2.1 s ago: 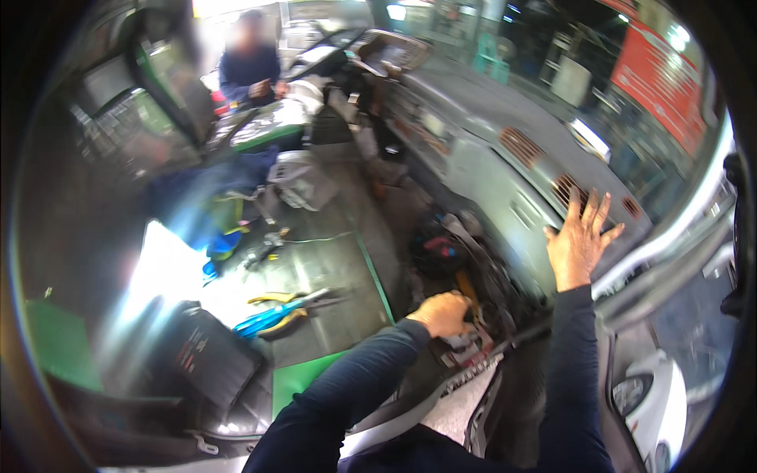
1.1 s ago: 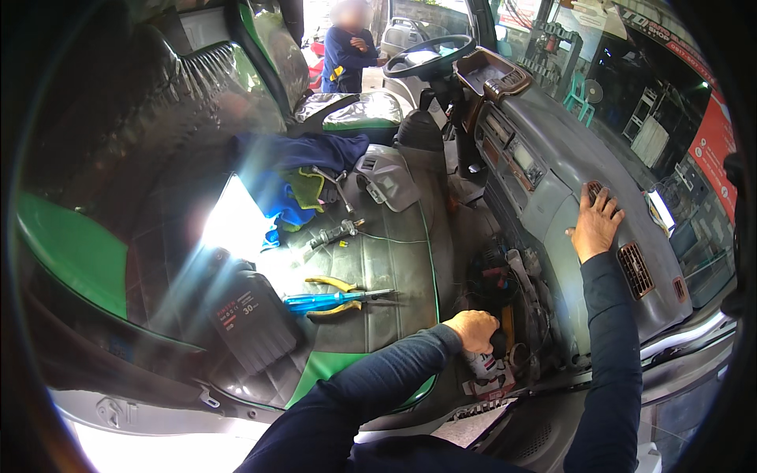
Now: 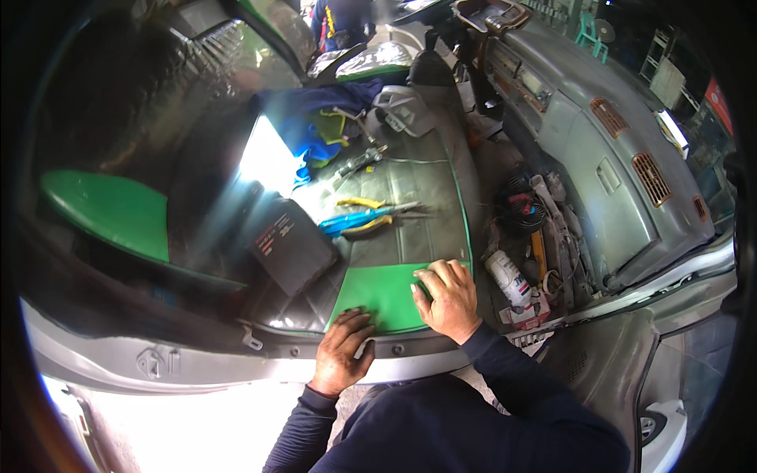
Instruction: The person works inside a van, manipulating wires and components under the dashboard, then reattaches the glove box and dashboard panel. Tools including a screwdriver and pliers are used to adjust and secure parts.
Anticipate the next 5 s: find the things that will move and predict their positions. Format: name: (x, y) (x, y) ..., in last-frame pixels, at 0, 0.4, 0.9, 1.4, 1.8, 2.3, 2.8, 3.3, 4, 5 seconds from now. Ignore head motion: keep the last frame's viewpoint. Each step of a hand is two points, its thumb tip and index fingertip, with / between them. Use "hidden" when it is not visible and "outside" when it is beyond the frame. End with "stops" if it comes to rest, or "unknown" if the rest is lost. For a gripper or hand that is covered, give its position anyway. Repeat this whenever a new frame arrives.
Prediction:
blue-handled screwdriver: (360, 218) (360, 218) (357, 220) (364, 212) (365, 213) (363, 212) (365, 213) (364, 212) (421, 221) (384, 217)
yellow-handled long-nose pliers: (378, 214) (378, 214) (370, 213) (374, 211) (374, 210) (374, 209) (374, 209) (378, 210) (429, 220) (346, 189)
left hand: (376, 342)/(379, 325) (384, 348)/(377, 325) (390, 349)/(380, 317) (388, 346)/(380, 316) (388, 346)/(381, 316) (388, 346)/(382, 315) (387, 347)/(381, 316) (388, 347)/(382, 316) (420, 234)/(408, 210) (367, 188)/(369, 189)
right hand: (417, 284)/(423, 272) (417, 275)/(419, 259) (387, 233)/(380, 209) (391, 232)/(390, 209) (391, 231)/(390, 208) (391, 231)/(391, 209) (392, 231)/(392, 208) (390, 232)/(400, 206) (432, 230)/(438, 213) (375, 172)/(379, 160)

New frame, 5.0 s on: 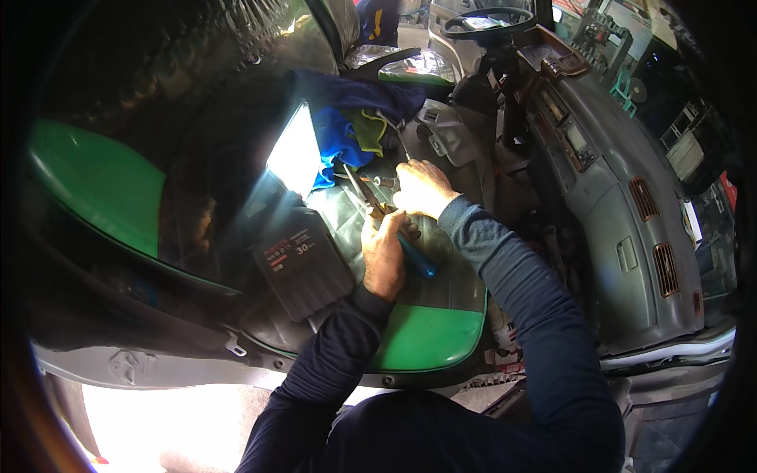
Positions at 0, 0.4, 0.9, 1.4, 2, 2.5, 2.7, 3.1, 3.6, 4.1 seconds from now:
blue-handled screwdriver: (410, 250) (407, 246) (422, 252) (455, 298) (494, 263) (477, 271) (477, 271) hidden hidden hidden
yellow-handled long-nose pliers: (374, 207) (368, 205) (389, 206) (454, 228) (511, 224) (502, 242) (497, 246) hidden hidden hidden
Y-shaped metal socket wrench: (396, 130) (398, 128) (455, 180) (475, 249) (521, 236) (515, 247) (510, 252) hidden hidden hidden
gray-handled tool with metal tip: (390, 182) (406, 127) (473, 175) (520, 290) (528, 313) hidden hidden hidden hidden hidden
left hand: (395, 211)/(396, 212) (389, 211)/(391, 200) (416, 212)/(411, 203) (469, 254)/(476, 241) (516, 244)/(515, 243) (502, 259)/(496, 260) (498, 263)/(492, 265) (497, 263)/(494, 268) (491, 265)/(484, 263) (530, 255)/(517, 247)
right hand: (401, 192)/(408, 178) (405, 148)/(418, 145) (460, 218)/(465, 219) (497, 321)/(495, 292) (515, 320)/(521, 306) (524, 319)/(525, 311) (520, 315)/(518, 313) (497, 297)/(496, 289) (489, 296)/(487, 291) (504, 295)/(505, 294)

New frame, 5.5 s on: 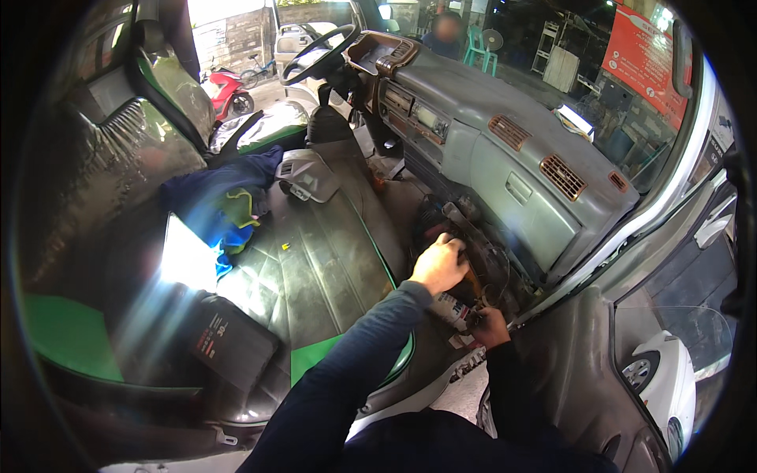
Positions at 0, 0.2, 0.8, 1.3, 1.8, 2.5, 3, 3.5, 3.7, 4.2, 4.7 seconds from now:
white van door with gray inner panel: (597, 349) (597, 349) (597, 349) (597, 349) (597, 349) (597, 349) (597, 349) outside outside (582, 451) (353, 348)
left hand: (466, 262)/(461, 247) (420, 286)/(419, 271) (379, 317)/(381, 307) (377, 319)/(380, 306) (381, 322)/(380, 305) (395, 369)/(396, 335) (387, 361)/(390, 327) outside outside outside outside
right hand: (478, 307)/(478, 306) (467, 288)/(464, 285) (449, 280)/(449, 278) (434, 281)/(431, 276) (442, 274)/(439, 266) (459, 397)/(463, 393) outside outside outside outside outside

